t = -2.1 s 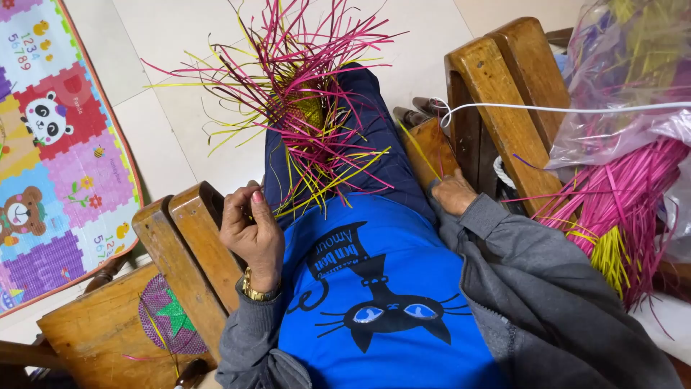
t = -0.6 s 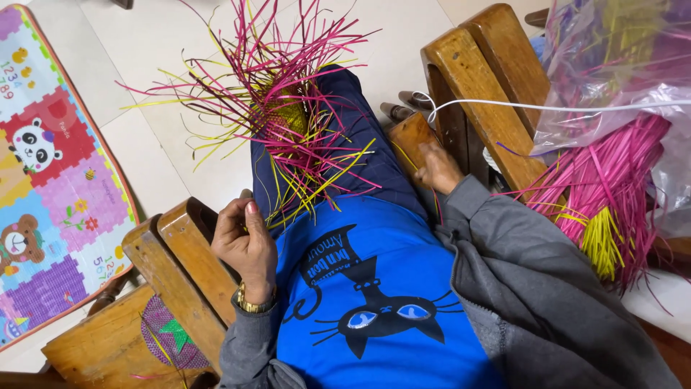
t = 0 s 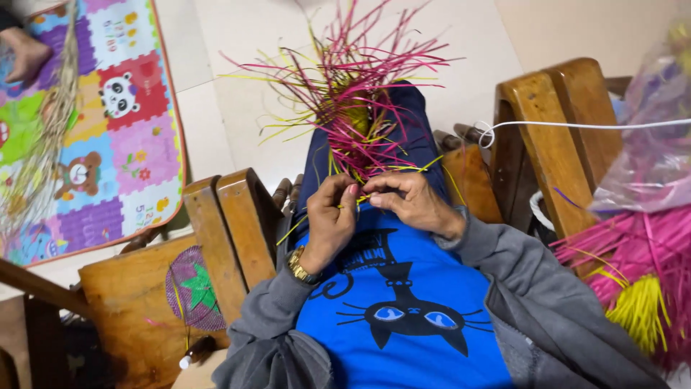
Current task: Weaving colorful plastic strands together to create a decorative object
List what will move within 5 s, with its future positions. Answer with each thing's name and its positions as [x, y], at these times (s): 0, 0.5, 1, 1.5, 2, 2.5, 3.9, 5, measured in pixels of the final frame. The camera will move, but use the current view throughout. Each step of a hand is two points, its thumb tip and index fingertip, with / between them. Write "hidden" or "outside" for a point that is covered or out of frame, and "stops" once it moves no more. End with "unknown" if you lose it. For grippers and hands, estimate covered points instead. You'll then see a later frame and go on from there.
single yellow plastic strand: [363, 198] [360, 194] [356, 174] [336, 191] [342, 184] [352, 199] [356, 170] hidden
left hand: [349, 182]/[355, 183] [344, 190]/[348, 192] [311, 178]/[303, 157] [314, 169]/[324, 164] [320, 168]/[327, 167] [183, 177]/[193, 173] [343, 181]/[347, 179] [338, 126]/[338, 129]
right hand: [371, 199]/[362, 189] [366, 180]/[357, 183] [382, 157]/[375, 157] [342, 191]/[339, 196] [355, 180]/[353, 187] [379, 170]/[379, 175] [366, 157]/[369, 165] [350, 103]/[347, 110]

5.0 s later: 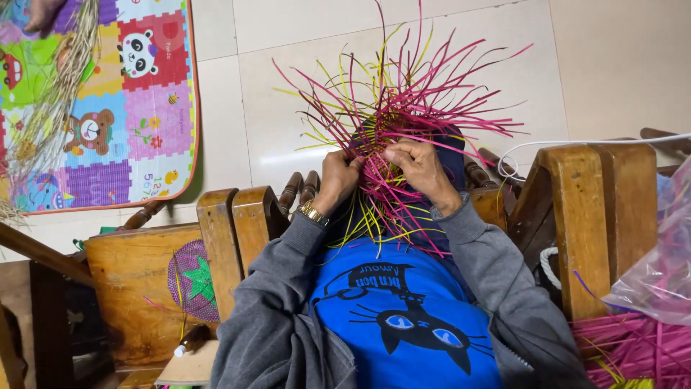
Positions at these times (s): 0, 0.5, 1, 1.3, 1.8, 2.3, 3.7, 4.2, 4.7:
pink and yellow woven piece: [382, 143] [386, 132] [386, 129] [386, 128] [390, 126] [388, 128] [397, 134] [403, 127] [397, 129]
left hand: [366, 159]/[366, 161] [370, 149]/[372, 151] [365, 149]/[370, 152] [369, 151]/[369, 151] [375, 147]/[377, 150] [376, 150]/[372, 153] [380, 148]/[377, 154] [385, 162]/[382, 156] [384, 143]/[378, 161]
right hand: [386, 153]/[381, 158] [381, 145]/[379, 141] [378, 140]/[381, 141] [380, 140]/[382, 140] [389, 156]/[380, 144] [385, 140]/[378, 130] [397, 160]/[396, 157] [383, 144]/[380, 143] [383, 156]/[379, 150]

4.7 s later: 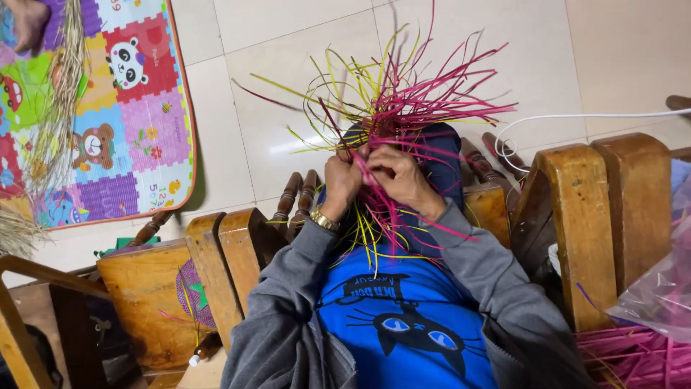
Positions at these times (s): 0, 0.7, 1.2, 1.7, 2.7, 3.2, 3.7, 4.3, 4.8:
left hand: [369, 154]/[365, 172] [348, 176]/[355, 181] [349, 180]/[357, 177] [358, 172]/[357, 173] [353, 170]/[357, 170] [351, 177]/[350, 172] [355, 165]/[357, 164] [345, 167]/[350, 162] [350, 179]/[350, 176]
right hand: [366, 172]/[361, 166] [365, 170]/[360, 160] [350, 175]/[346, 174] [354, 161]/[344, 165] [355, 164]/[354, 162] [366, 179]/[355, 181] [363, 162]/[357, 159] [360, 160]/[356, 162] [356, 171]/[353, 166]

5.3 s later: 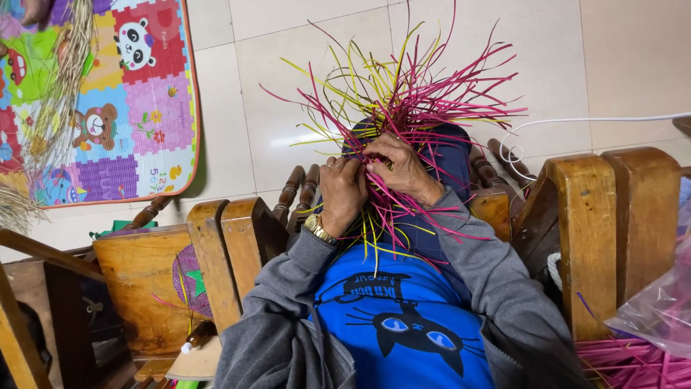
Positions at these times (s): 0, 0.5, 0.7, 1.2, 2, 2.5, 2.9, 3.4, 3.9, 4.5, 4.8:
left hand: [362, 167]/[361, 167] [360, 165]/[362, 165] [360, 163]/[362, 160] [363, 163]/[363, 161] [363, 160]/[363, 160] [364, 162]/[363, 165] [366, 162]/[365, 160] [364, 161]/[367, 162] [375, 164]/[375, 162] [519, 301]/[518, 304] [436, 216]/[436, 211]

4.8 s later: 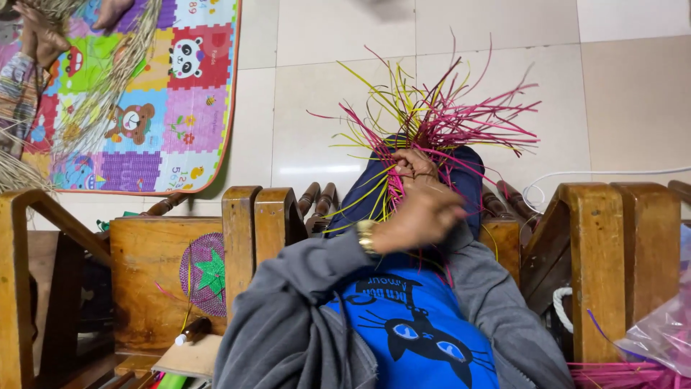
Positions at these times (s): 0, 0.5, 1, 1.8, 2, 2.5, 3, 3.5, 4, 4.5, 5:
left hand: [464, 212]/[464, 208] [390, 172]/[389, 171] [387, 173]/[394, 169] [393, 166]/[394, 162] [395, 167]/[397, 163] [396, 166]/[398, 166] [390, 165]/[394, 161] [391, 166]/[391, 170] [389, 162]/[392, 159] [396, 167]/[394, 165] [386, 164]/[381, 171]
right hand: [394, 166]/[392, 157] [397, 169]/[393, 156] [393, 167]/[391, 166] [397, 154]/[392, 150] [398, 156]/[397, 152] [402, 155]/[401, 155] [403, 162]/[399, 165] [414, 167]/[407, 166] [398, 156]/[397, 156] [398, 153]/[395, 159] [378, 179]/[390, 168]

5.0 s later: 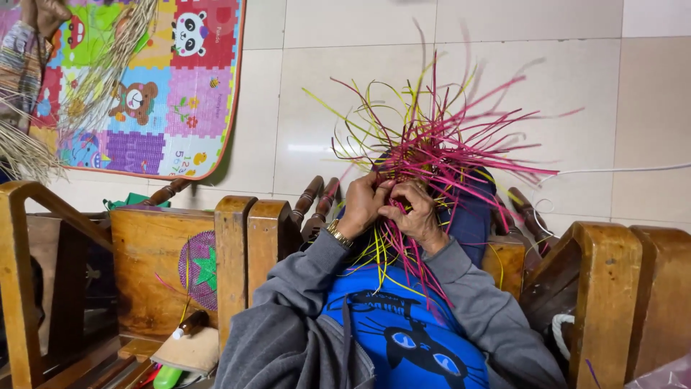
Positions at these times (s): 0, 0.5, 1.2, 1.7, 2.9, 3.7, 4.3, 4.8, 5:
left hand: [390, 182]/[385, 188] [389, 173]/[388, 180] [387, 168]/[387, 174] [395, 183]/[391, 185] [400, 181]/[399, 185] [402, 181]/[399, 181] [403, 184]/[409, 178] [403, 175]/[399, 177] [404, 170]/[396, 178]
right hand: [378, 208]/[392, 195] [371, 218]/[385, 197] [371, 213]/[388, 201] [375, 210]/[389, 200] [406, 216]/[408, 220] [414, 172]/[408, 178] [406, 181]/[402, 177] [402, 180]/[398, 183] [359, 214]/[350, 220]

